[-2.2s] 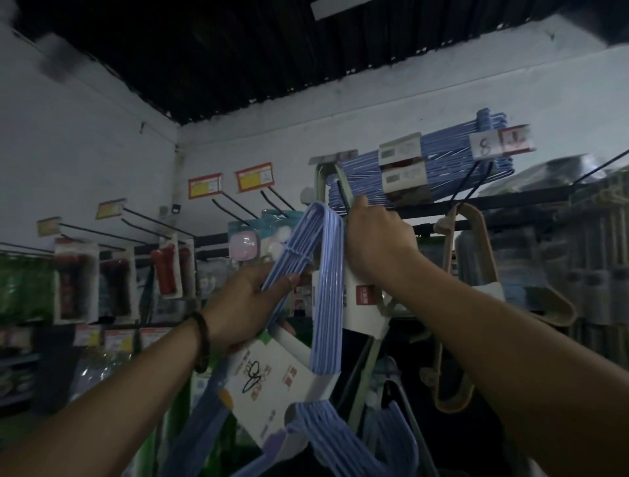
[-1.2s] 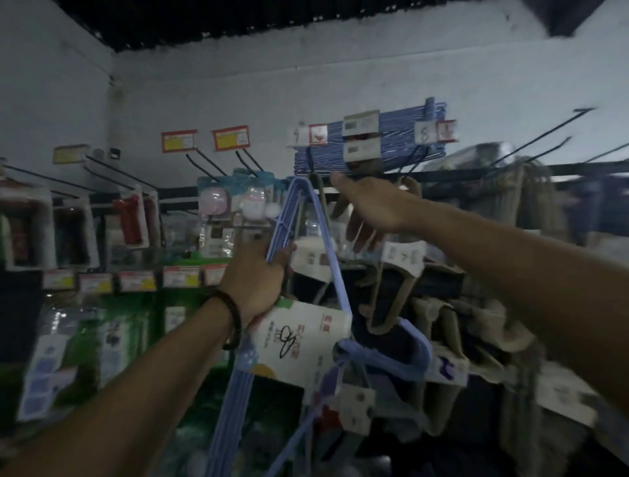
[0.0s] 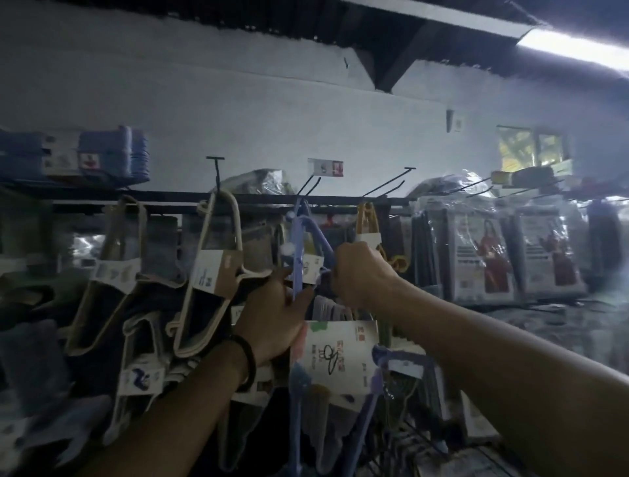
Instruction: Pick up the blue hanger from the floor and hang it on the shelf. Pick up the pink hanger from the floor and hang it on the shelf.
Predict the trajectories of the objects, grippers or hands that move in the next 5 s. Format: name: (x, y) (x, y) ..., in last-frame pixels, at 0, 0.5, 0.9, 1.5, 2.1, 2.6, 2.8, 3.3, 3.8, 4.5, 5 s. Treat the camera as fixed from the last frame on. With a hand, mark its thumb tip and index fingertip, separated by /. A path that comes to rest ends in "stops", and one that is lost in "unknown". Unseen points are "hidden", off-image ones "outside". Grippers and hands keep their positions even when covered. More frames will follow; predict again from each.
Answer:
blue hanger bundle marked 8: (332, 356) (316, 276) (316, 256) (314, 266) (306, 266) (313, 266) (313, 266) hidden hidden hidden hidden
left hand: (311, 283)/(301, 276) (317, 296)/(302, 247) (319, 278)/(308, 225) (309, 265)/(308, 233) (307, 279)/(295, 253) (269, 323)/(257, 324) outside unknown
right hand: (330, 274)/(340, 271) (328, 229)/(331, 228) (328, 203)/(330, 202) (321, 225)/(324, 219) (317, 233)/(316, 231) (284, 289)/(284, 293) outside unknown

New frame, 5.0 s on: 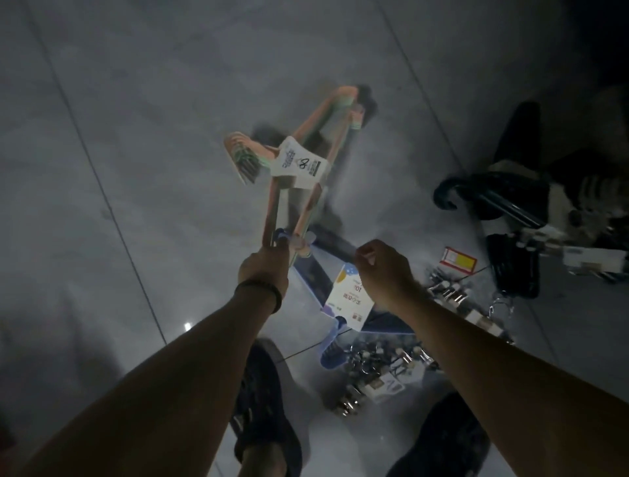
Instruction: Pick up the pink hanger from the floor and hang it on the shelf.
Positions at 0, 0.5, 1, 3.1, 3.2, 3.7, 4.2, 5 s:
pink and mint hanger bundle: (300, 165) (318, 215) (340, 288) hidden hidden hidden hidden hidden
blue hanger bundle: (350, 295) (350, 295) (354, 321) hidden hidden hidden hidden hidden
left hand: (284, 260)/(282, 238) (378, 328)/(369, 313) (355, 332)/(356, 338) unknown
right hand: (357, 253)/(359, 255) (338, 240)/(334, 228) (363, 285)/(357, 281) unknown

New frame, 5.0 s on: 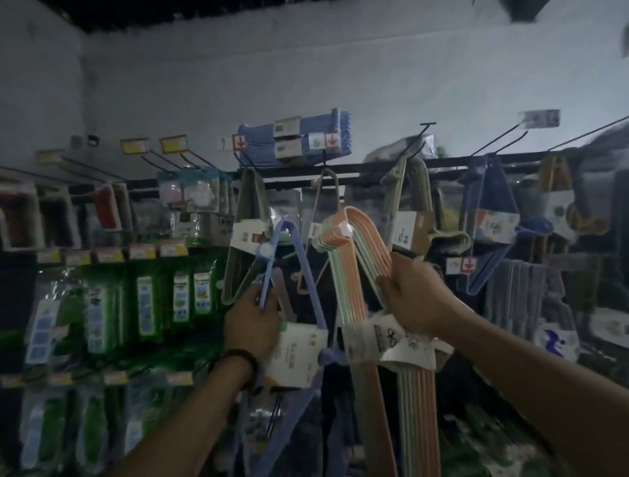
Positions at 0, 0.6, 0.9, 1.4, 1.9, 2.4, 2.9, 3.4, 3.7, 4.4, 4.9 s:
pink and mint hanger bundle: (378, 339) (358, 243) (349, 232) (341, 224) (325, 230) stops
blue hanger bundle: (293, 354) (286, 288) (301, 278) (299, 277) (291, 273) (305, 274) (386, 249) (483, 223) (538, 214) (524, 215) (520, 223)
left hand: (275, 286)/(277, 294) (300, 248)/(305, 265) (310, 230)/(318, 241) (305, 230)/(314, 234) (291, 226)/(298, 234) (294, 227)/(298, 245) (369, 207)/(368, 221) (472, 178)/(464, 196) (523, 187)/(509, 172) (516, 220)/(511, 181) (512, 241)/(503, 215)
right hand: (381, 276)/(386, 280) (355, 212)/(355, 209) (340, 186)/(341, 184) (340, 175)/(340, 175) (330, 191)/(333, 186) (338, 192)/(343, 200) (390, 206)/(396, 207) (489, 176)/(494, 181) (537, 179)/(542, 174) (528, 180)/(532, 170) (522, 190)/(526, 181)

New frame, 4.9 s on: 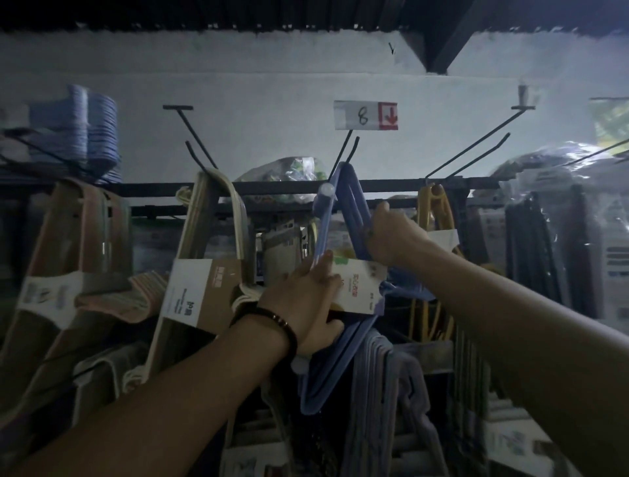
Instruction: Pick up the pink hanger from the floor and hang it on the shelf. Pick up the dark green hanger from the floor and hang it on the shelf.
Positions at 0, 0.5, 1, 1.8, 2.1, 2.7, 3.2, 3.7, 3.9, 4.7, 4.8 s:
left hand: (344, 318)/(339, 271) outside unknown
right hand: (373, 229)/(381, 217) outside unknown

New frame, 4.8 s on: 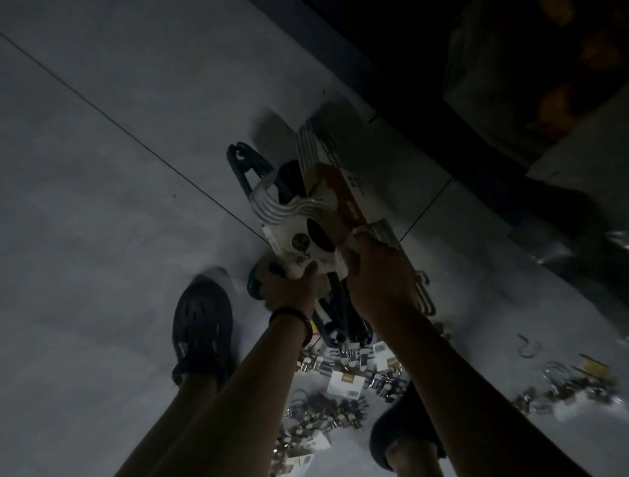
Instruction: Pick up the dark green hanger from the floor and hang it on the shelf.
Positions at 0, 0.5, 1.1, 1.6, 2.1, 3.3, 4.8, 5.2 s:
grey hanger bundle with brown label: (344, 202) (328, 208) (312, 230) (301, 241) (444, 344) hidden hidden hidden
dark green hanger bundle: (303, 246) (291, 232) (284, 243) (281, 242) (368, 289) hidden hidden hidden
left hand: (319, 264)/(286, 261) (322, 244)/(307, 213) (275, 194)/(225, 169) (301, 235)/(292, 236) (596, 413)/(404, 235) unknown
right hand: (345, 247)/(351, 231) (358, 256)/(364, 225) (335, 234)/(329, 253) (320, 247)/(315, 258) unknown

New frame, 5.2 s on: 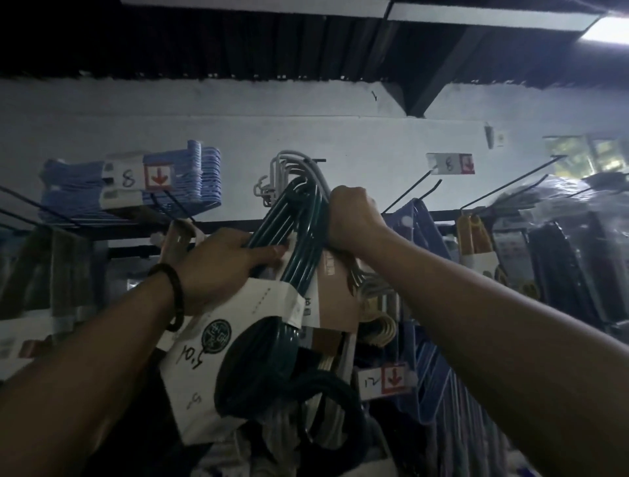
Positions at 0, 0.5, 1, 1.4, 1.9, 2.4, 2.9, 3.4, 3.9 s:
grey hanger bundle with brown label: (329, 293) (328, 313) (328, 315) (352, 296) stops
dark green hanger bundle: (244, 349) (260, 363) (295, 373) (392, 373) outside (615, 288) (571, 271) (517, 284) (592, 278)
left hand: (284, 246)/(285, 264) (294, 270)/(284, 291) (300, 269)/(303, 273) (347, 256)/(359, 283) (565, 260)/(565, 294) (595, 247)/(576, 214) (559, 258)/(545, 206) (516, 291)/(502, 248) (572, 271)/(550, 278)
right hand: (326, 215)/(335, 213) (327, 258)/(334, 251) (345, 221)/(349, 260) (378, 239)/(388, 261) (561, 272)/(571, 283) (586, 216)/(594, 214) (546, 215)/(544, 208) (501, 243)/(494, 224) (543, 230)/(549, 242)

